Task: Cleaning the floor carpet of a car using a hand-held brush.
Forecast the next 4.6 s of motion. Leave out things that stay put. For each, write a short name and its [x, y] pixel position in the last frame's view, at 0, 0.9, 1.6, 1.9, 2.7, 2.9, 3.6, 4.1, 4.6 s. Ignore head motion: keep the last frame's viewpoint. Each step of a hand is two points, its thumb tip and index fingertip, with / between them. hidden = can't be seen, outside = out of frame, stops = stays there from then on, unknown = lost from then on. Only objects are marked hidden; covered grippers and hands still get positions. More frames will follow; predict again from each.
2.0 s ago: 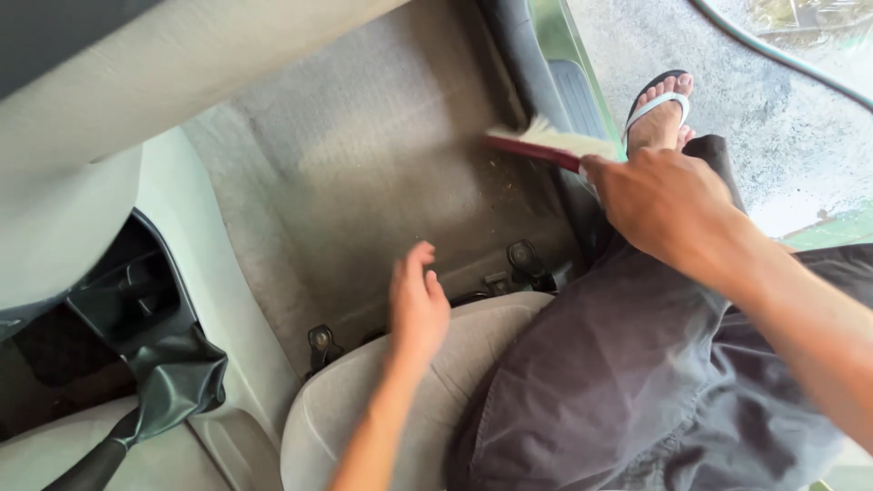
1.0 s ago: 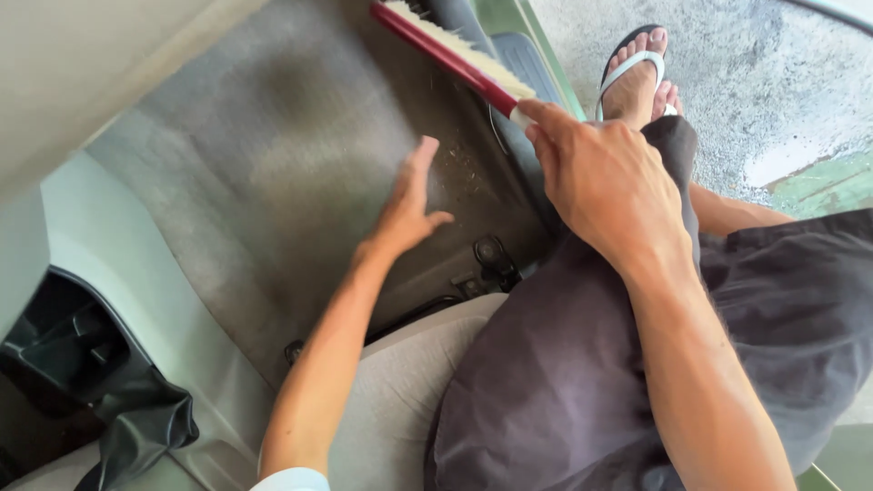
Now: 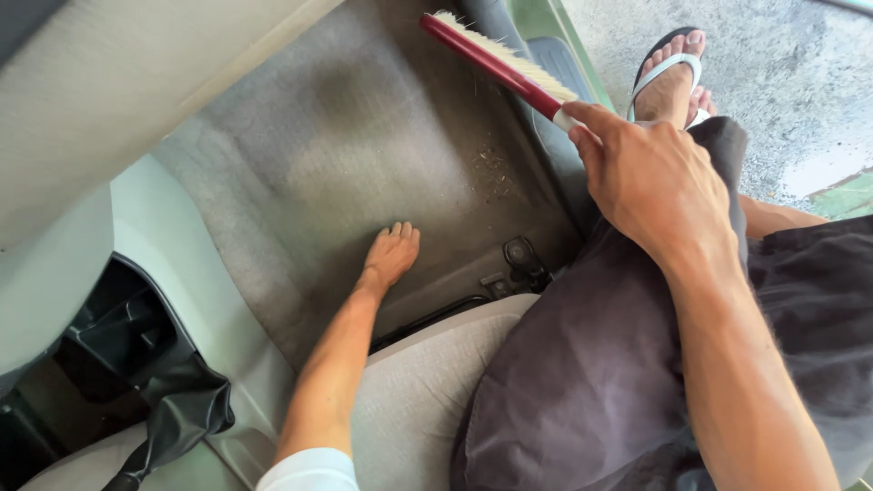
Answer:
red hand brush with white handle: [525, 85] [401, 184] [289, 251] [317, 215] [379, 227] [315, 191] [308, 163] [327, 216] [270, 175]
left hand: [410, 243]/[408, 242] [368, 362]/[360, 350] [307, 248]/[324, 257] [336, 233]/[331, 246] [378, 248]/[366, 258] [328, 212]/[314, 222] [325, 192]/[311, 203] [330, 236]/[317, 244] [279, 193]/[275, 210]
right hand: [579, 131]/[570, 105] [441, 195]/[431, 185] [355, 342]/[369, 300] [571, 281]/[574, 249] [611, 282]/[598, 278] stops

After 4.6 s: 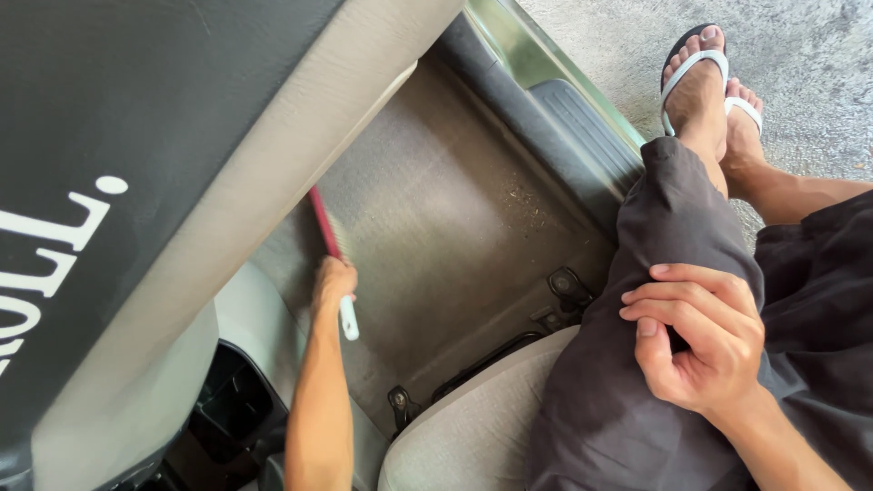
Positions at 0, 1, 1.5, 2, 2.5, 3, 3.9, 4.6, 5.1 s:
red hand brush with white handle: [331, 245] [380, 287] [410, 272] [429, 276] [351, 279] [323, 281] [422, 277] [456, 265] [346, 353]
left hand: [341, 260]/[339, 275] [387, 295]/[377, 308] [412, 287]/[402, 298] [428, 293]/[418, 302] [372, 289]/[365, 299] [346, 285]/[349, 301] [426, 287]/[425, 302] [461, 283]/[452, 288] [356, 355]/[350, 375]
right hand: [649, 308]/[634, 311] [670, 310]/[654, 314] [674, 313]/[657, 314] [674, 312]/[657, 314] [676, 306]/[658, 310] stops

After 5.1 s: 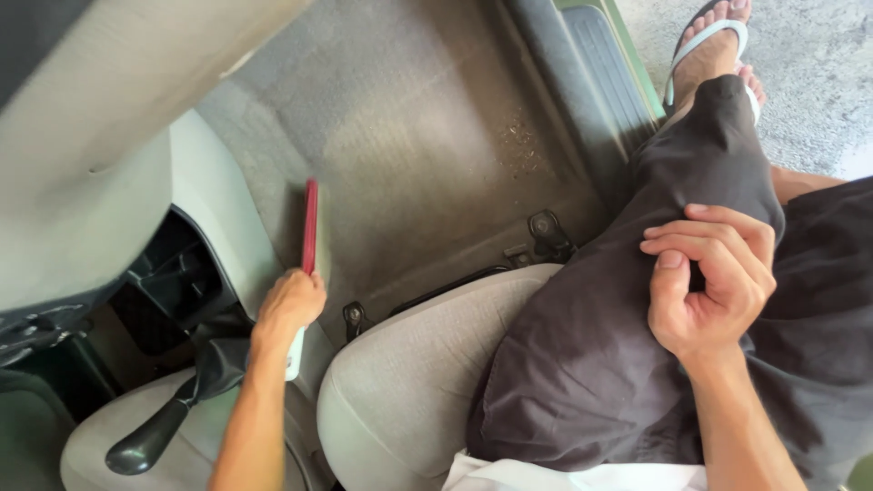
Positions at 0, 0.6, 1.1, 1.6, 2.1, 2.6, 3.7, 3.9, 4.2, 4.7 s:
red hand brush with white handle: [310, 259] [376, 246] [414, 248] [383, 244] [370, 242] [370, 224] [445, 241] [389, 247] [383, 272] [348, 259]
left hand: [321, 263]/[310, 282] [378, 258]/[364, 279] [412, 261]/[395, 285] [386, 261]/[378, 284] [379, 257]/[375, 274] [390, 245]/[386, 257] [440, 259]/[431, 276] [393, 264]/[385, 283] [390, 283]/[384, 296] [365, 274]/[359, 284]

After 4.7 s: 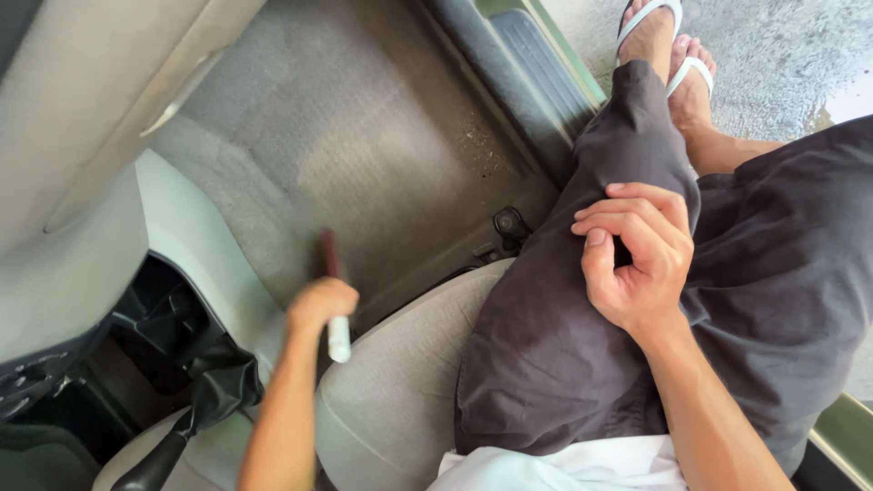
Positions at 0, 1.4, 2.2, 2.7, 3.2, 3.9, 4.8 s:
red hand brush with white handle: [333, 280] [324, 199] [320, 201] [341, 222] [318, 160] [329, 138] [401, 208]
left hand: [351, 292]/[347, 302] [342, 209]/[335, 227] [338, 212]/[328, 226] [350, 230]/[346, 247] [350, 175]/[337, 178] [362, 153]/[347, 156] [400, 214]/[402, 241]
right hand: [600, 224]/[585, 228] [603, 222]/[588, 227] [599, 223]/[584, 225] [601, 220]/[584, 223] [599, 222]/[584, 226] [593, 219]/[579, 222] [639, 240]/[625, 243]

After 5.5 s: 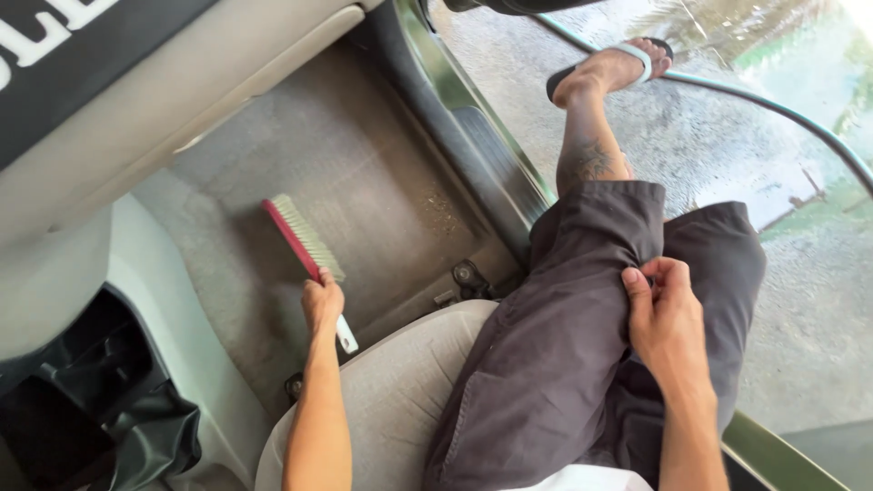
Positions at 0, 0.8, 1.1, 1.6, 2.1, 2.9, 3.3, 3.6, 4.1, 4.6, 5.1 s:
red hand brush with white handle: [308, 265] [312, 265] [309, 263] [309, 266] [310, 263] [312, 267] [272, 273] [270, 274] [243, 269] [294, 275] [349, 265]
left hand: [325, 268]/[321, 286] [324, 264]/[324, 282] [320, 266]/[318, 286] [323, 270]/[317, 290] [325, 268]/[321, 289] [324, 271]/[319, 291] [287, 278]/[286, 298] [289, 284]/[287, 302] [256, 272]/[252, 293] [301, 276]/[301, 292] [340, 279]/[331, 288]
right hand: [629, 270]/[647, 277] [610, 172]/[649, 156] [610, 239]/[643, 223] [650, 297]/[655, 289] [611, 176]/[627, 141] [598, 203]/[611, 171] [624, 163]/[625, 159] [588, 213]/[591, 213] [576, 208]/[576, 210] [570, 204]/[573, 207] [568, 202]/[568, 205]

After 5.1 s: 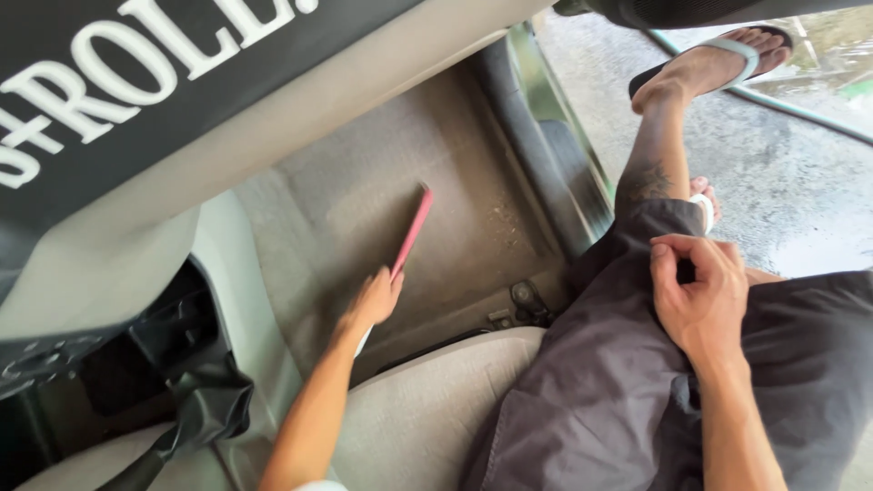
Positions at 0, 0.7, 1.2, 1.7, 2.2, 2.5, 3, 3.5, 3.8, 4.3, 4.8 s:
red hand brush with white handle: [401, 259] [434, 261] [340, 281] [372, 287] [378, 326] [369, 334] [370, 335] [339, 341] [374, 331] [396, 322] [277, 328]
left hand: [391, 272]/[380, 279] [437, 273]/[425, 288] [352, 285]/[339, 302] [375, 294]/[363, 317] [382, 348]/[373, 363] [376, 346]/[365, 366] [374, 342]/[362, 361] [354, 350]/[342, 365] [378, 338]/[360, 364] [405, 332]/[396, 350] [293, 351]/[280, 352]
right hand: [661, 244]/[659, 246] [663, 245]/[661, 248] [670, 250]/[668, 246] [670, 250]/[669, 251] [673, 258]/[669, 250] [707, 293]/[725, 247] [710, 300]/[730, 253] [712, 298]/[728, 251] [716, 293]/[726, 249] [755, 272]/[758, 253] [744, 268]/[746, 250]

